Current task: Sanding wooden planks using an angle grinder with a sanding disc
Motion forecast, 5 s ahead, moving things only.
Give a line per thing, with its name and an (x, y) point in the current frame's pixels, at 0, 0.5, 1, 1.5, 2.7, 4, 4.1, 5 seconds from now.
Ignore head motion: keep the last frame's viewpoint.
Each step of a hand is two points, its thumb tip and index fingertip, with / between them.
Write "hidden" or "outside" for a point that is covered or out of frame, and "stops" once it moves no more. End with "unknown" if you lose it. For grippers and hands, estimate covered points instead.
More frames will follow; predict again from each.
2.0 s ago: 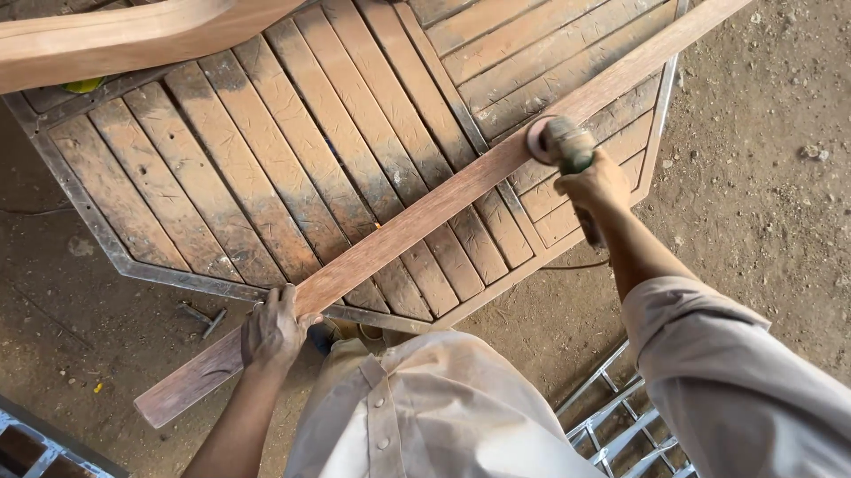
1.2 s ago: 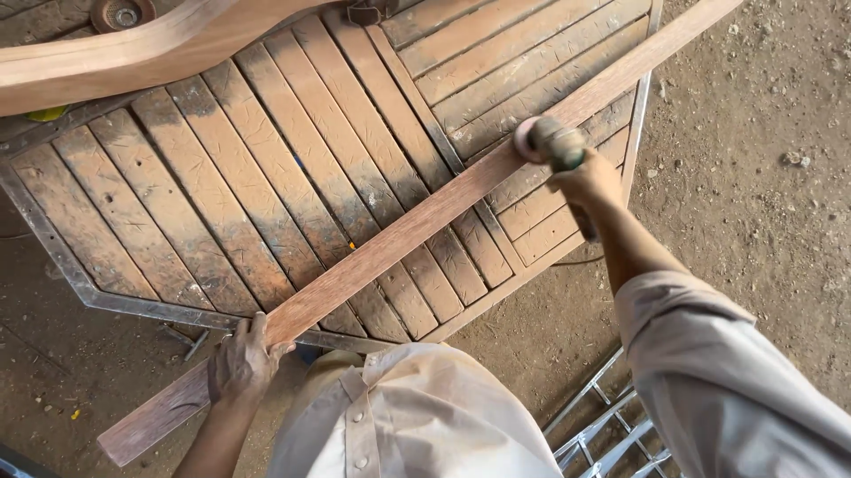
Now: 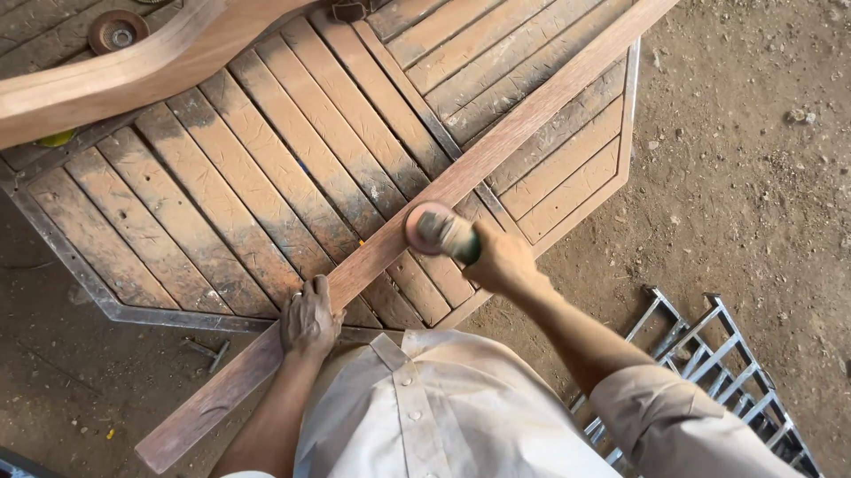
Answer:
green angle grinder with sanding disc: (460, 240) (517, 230) (431, 266) (487, 211) (531, 219) (477, 253) (500, 223) (590, 139)
long straight wooden plank: (425, 210) (418, 238) (349, 298) (373, 281) (395, 261) (385, 267) (387, 264) (413, 241)
left hand: (342, 314)/(319, 283) (256, 427)/(221, 404) (307, 369)/(284, 330) (327, 357)/(305, 321) (329, 351)/(303, 318) (328, 350)/(300, 316) (329, 350)/(301, 316) (402, 283)/(377, 268)
right hand: (466, 273)/(472, 239) (505, 262)/(526, 244) (449, 290)/(447, 262) (496, 247)/(504, 213) (526, 251)/(540, 221) (493, 286)/(491, 252) (514, 253)/(513, 222) (572, 177)/(589, 153)

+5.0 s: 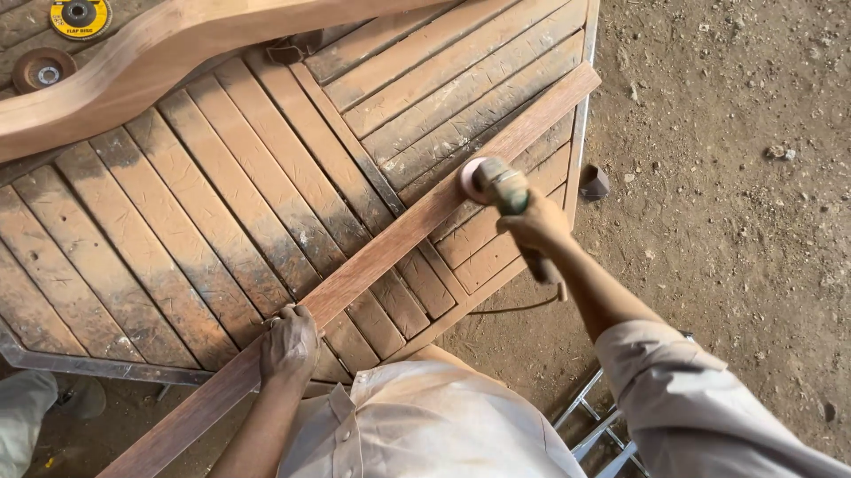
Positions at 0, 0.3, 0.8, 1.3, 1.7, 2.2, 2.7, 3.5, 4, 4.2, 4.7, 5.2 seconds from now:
green angle grinder with sanding disc: (512, 198) (559, 157) (577, 122) (503, 191) (524, 193) (444, 316) (449, 366) (277, 368) (291, 396) (288, 427) (303, 448) outside
long straight wooden plank: (339, 289) (350, 280) (360, 282) (357, 285) (338, 289) (303, 271) (272, 296) (281, 284) stops
left hand: (323, 335)/(296, 318) (298, 329)/(296, 319) (309, 331)/(300, 317) (319, 333)/(296, 319) (316, 334)/(292, 304) (273, 305)/(268, 279) (255, 403)/(222, 363) outside/(274, 440) (347, 472)/(343, 436) outside/(354, 476) outside outside
right hand: (492, 237)/(514, 210) (536, 179)/(555, 169) (557, 144)/(578, 128) (494, 220)/(506, 194) (507, 220)/(518, 197) (424, 353)/(448, 313) (420, 407)/(444, 379) (228, 399)/(256, 377) (255, 456)/(266, 427) outside/(263, 456) outside/(280, 448) outside/(200, 399)

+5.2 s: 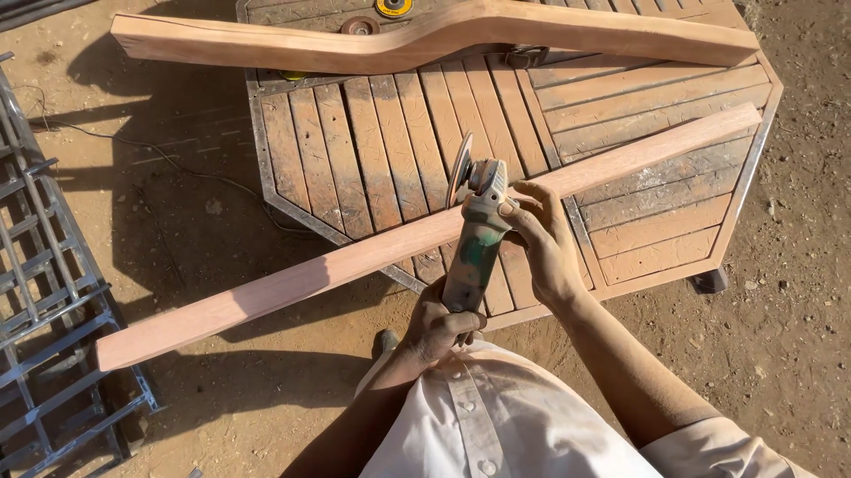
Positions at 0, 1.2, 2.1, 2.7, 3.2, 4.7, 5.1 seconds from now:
green angle grinder with sanding disc: (477, 247) (432, 247) (441, 248) (438, 245) (439, 245) (443, 238) (437, 246)
left hand: (481, 321)/(471, 311) (411, 336)/(397, 326) (423, 333)/(412, 319) (415, 326)/(409, 310) (415, 325)/(412, 309) (439, 324)/(425, 316) (425, 321)/(417, 310)
right hand: (502, 205)/(516, 184) (427, 172)/(439, 162) (435, 171)/(447, 163) (431, 176)/(444, 163) (430, 179)/(441, 163) (452, 210)/(466, 147) (521, 137)/(531, 99)

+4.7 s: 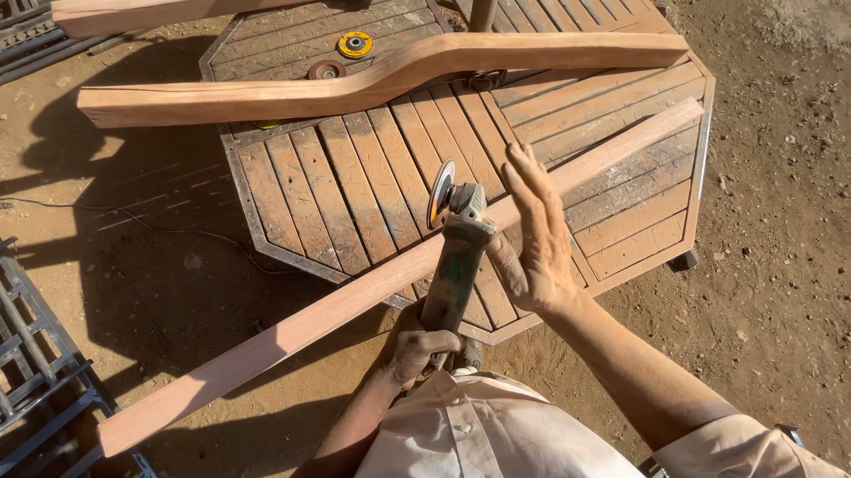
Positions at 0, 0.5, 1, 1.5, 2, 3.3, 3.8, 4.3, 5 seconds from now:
green angle grinder with sanding disc: (457, 260) (450, 268) (442, 260) (448, 257) (433, 203) hidden hidden (445, 250) (491, 244)
left hand: (468, 344)/(453, 338) (453, 342)/(442, 333) (449, 343)/(437, 349) (440, 325)/(425, 325) (454, 252)/(422, 211) (439, 213)/(412, 187) (471, 256)/(441, 195) (376, 295)/(345, 272) (448, 330)/(433, 308)
right hand: (478, 238)/(481, 178) (536, 166)/(534, 129) (546, 214)/(561, 190) (478, 190)/(467, 215) (421, 225)/(453, 191) (449, 279)/(451, 269) (456, 275)/(445, 263) (468, 271)/(458, 223) (482, 261)/(492, 227)

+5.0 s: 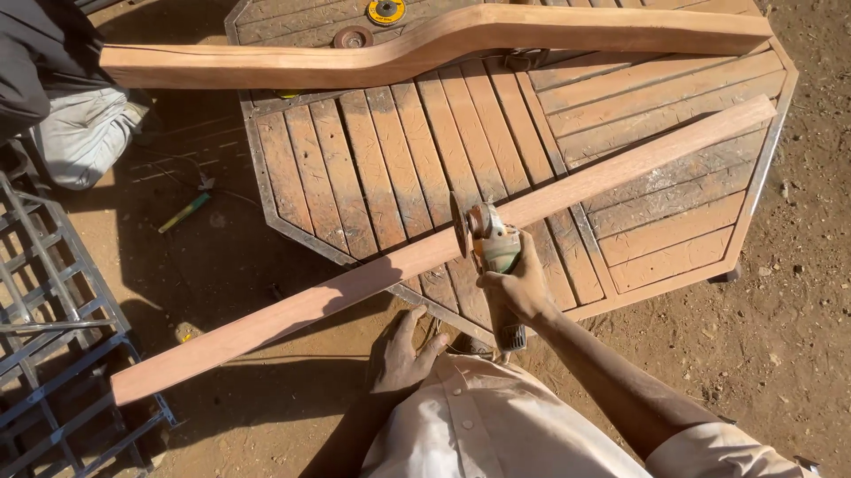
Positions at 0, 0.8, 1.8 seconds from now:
green angle grinder with sanding disc: (497, 259) (251, 398) (180, 213)
left hand: (444, 340)/(431, 315) (288, 435)/(250, 430) (218, 258)/(188, 238)
right hand: (485, 278)/(502, 240) (482, 295)/(471, 286) (376, 300)/(393, 292)

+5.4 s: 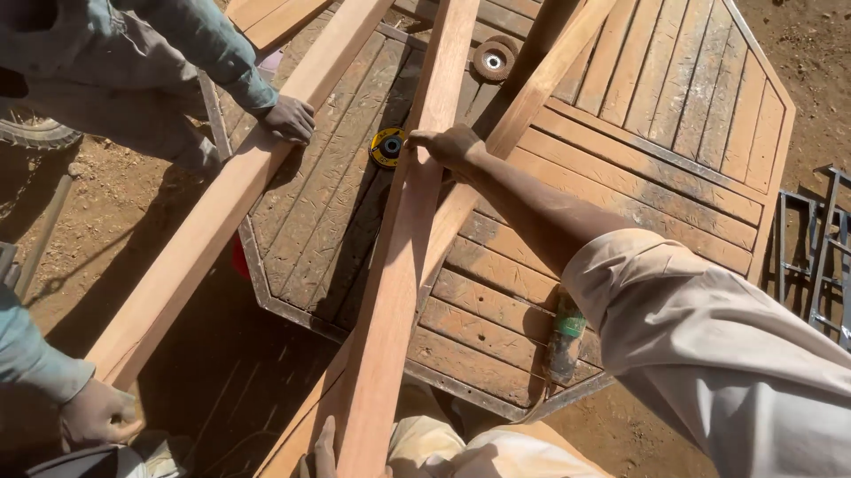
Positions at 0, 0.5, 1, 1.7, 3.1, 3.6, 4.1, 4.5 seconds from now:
long straight wooden plank: (415, 199) (377, 101) (376, 93) (390, 155) stops
curved wooden plank: (472, 179) (472, 179) (472, 179) (530, 166) hidden (732, 249) (720, 254) (701, 240)
right hand: (403, 135)/(436, 148) (394, 154)/(401, 150) (419, 388)/(425, 384) outside outside outside outside outside

